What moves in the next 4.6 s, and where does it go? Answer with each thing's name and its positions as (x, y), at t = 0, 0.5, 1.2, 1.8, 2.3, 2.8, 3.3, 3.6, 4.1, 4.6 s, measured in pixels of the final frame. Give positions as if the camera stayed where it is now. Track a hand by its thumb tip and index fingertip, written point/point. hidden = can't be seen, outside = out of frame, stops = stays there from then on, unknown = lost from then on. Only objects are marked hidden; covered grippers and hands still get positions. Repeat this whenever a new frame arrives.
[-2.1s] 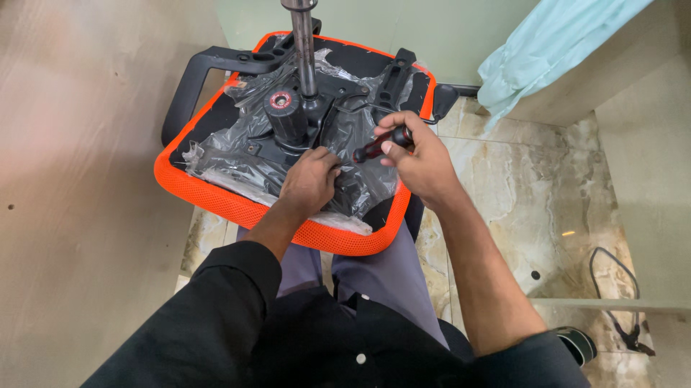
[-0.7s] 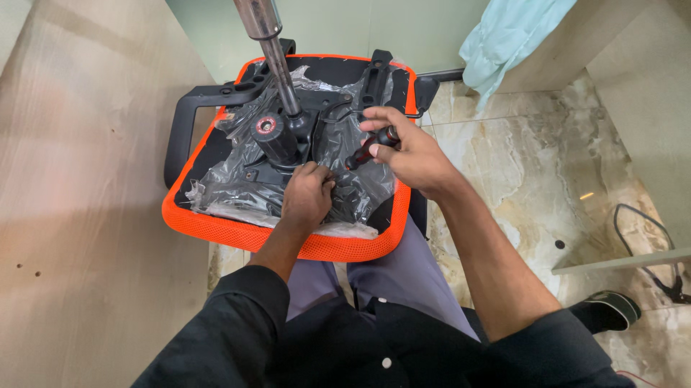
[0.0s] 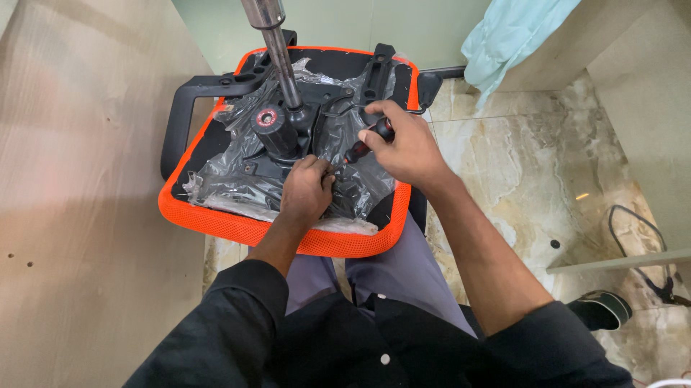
right hand: (366, 139)/(368, 113) (366, 140)/(373, 120) (362, 143)/(371, 116) (355, 144)/(362, 119) (360, 139)/(365, 110) (355, 132)/(364, 104) (362, 137)/(368, 98) (364, 136)/(374, 92) (369, 138)/(386, 130) (381, 136)/(391, 134)

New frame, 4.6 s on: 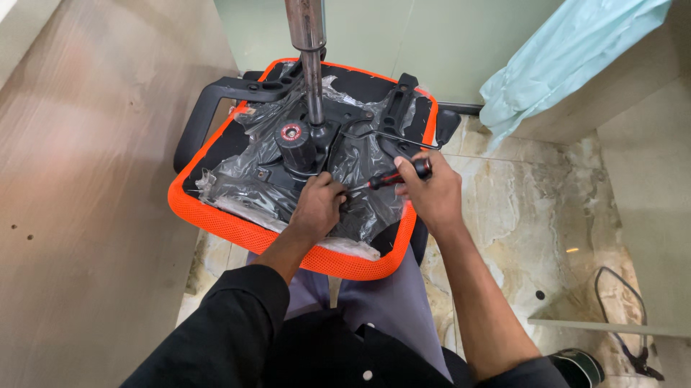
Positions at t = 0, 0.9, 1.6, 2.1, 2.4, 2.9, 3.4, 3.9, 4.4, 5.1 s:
right hand: (398, 166)/(408, 165) (384, 169)/(385, 144) (396, 164)/(404, 157) (394, 162)/(406, 162) (393, 167)/(396, 154) (391, 164)/(392, 143) (390, 159)/(393, 138) (387, 163)/(388, 140) (390, 162)/(394, 144) (390, 171)/(402, 166)

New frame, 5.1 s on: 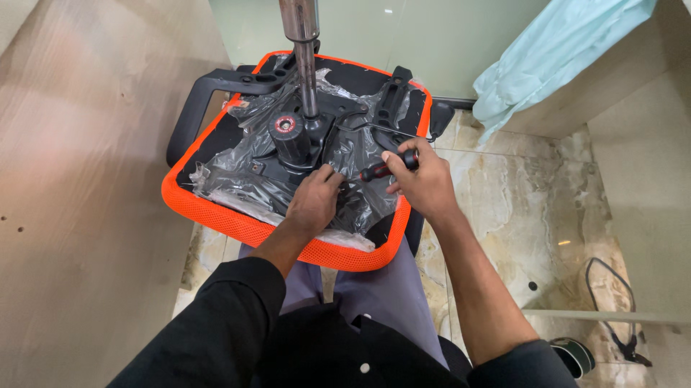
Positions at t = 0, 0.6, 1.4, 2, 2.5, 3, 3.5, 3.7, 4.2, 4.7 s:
red and black screwdriver: (380, 169) (376, 178) (370, 166) (377, 175) (412, 172) (401, 168) (408, 175) (409, 174) (439, 140) (439, 127)
left hand: (335, 191)/(343, 180) (338, 192)/(345, 183) (331, 191)/(343, 177) (337, 191)/(340, 177) (334, 187)/(335, 179) (329, 194)/(331, 189) (337, 188)/(336, 183) (342, 189)/(341, 183) (381, 186)/(392, 167) (389, 187)/(397, 163)
right hand: (388, 162)/(400, 158) (383, 160)/(391, 158) (374, 161)/(386, 143) (386, 173)/(398, 162) (436, 148)/(433, 164) (423, 142)/(417, 152) (428, 148)/(422, 157) (429, 145)/(425, 156) (440, 118)/(453, 121) (435, 106)/(455, 88)

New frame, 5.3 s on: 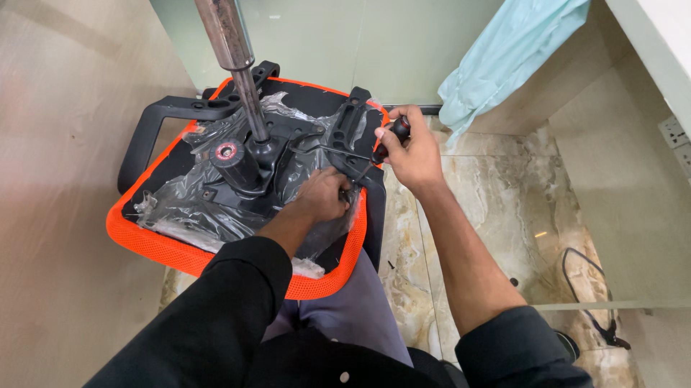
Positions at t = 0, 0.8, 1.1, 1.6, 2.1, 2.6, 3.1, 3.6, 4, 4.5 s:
red and black screwdriver: (384, 147) (380, 150) (384, 148) (384, 135) (398, 131) (397, 139) (380, 150) (374, 154) (365, 170) (366, 176)
left hand: (345, 208)/(347, 189) (362, 168)/(375, 157) (348, 190)/(348, 169) (337, 208)/(342, 172) (338, 194)/(345, 164) (347, 193)/(354, 169) (346, 195)/(352, 175) (371, 168)/(372, 149) (372, 177)/(370, 159) (358, 165)/(365, 173)
right hand: (379, 130)/(391, 115) (380, 151)/(386, 122) (382, 139)/(388, 118) (381, 139)/(389, 106) (408, 126)/(432, 94) (404, 131)/(425, 100) (376, 152)/(383, 126) (374, 149)/(391, 139) (354, 173)/(358, 159) (355, 184)/(381, 186)

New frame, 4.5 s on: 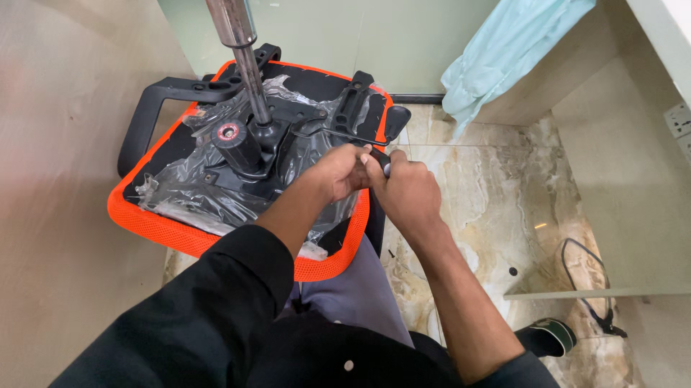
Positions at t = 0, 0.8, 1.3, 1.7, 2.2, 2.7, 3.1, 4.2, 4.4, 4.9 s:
red and black screwdriver: (377, 158) (384, 158) (385, 154) (386, 154) (388, 158) (385, 153) (383, 151) (389, 156) stops
left hand: (367, 148)/(375, 157) (367, 146)/(380, 155) (371, 145)/(385, 156) (385, 136)/(392, 146) (379, 141)/(387, 145) (373, 142)/(382, 140) (372, 140)/(382, 138) (379, 142)/(384, 139) (374, 144)/(382, 143) (374, 145)/(383, 140)
right hand: (366, 165)/(392, 168) (388, 167)/(401, 151) (395, 172)/(390, 149) (391, 170)/(393, 148) (381, 162)/(400, 169) (384, 155)/(399, 150) (387, 152)/(404, 164) (390, 168)/(396, 147) (386, 159)/(402, 158) (385, 158)/(403, 162)

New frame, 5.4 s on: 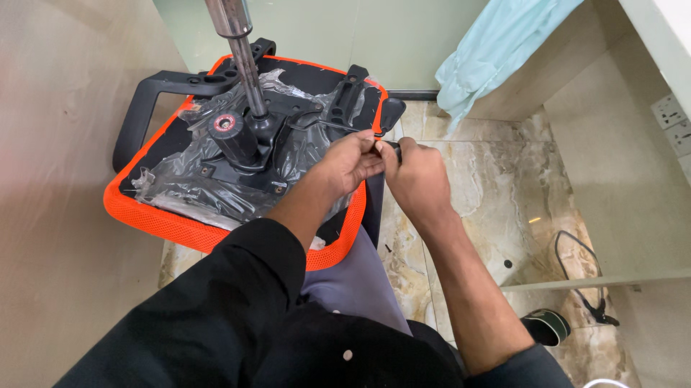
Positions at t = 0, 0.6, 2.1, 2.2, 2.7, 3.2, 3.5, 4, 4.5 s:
right hand: (384, 148)/(399, 155) (372, 158)/(386, 138) (377, 158)/(381, 137) (376, 153)/(390, 147) (377, 151)/(396, 152) (379, 147)/(395, 140) (379, 150)/(389, 139) (373, 152)/(391, 143) (375, 151)/(392, 145)

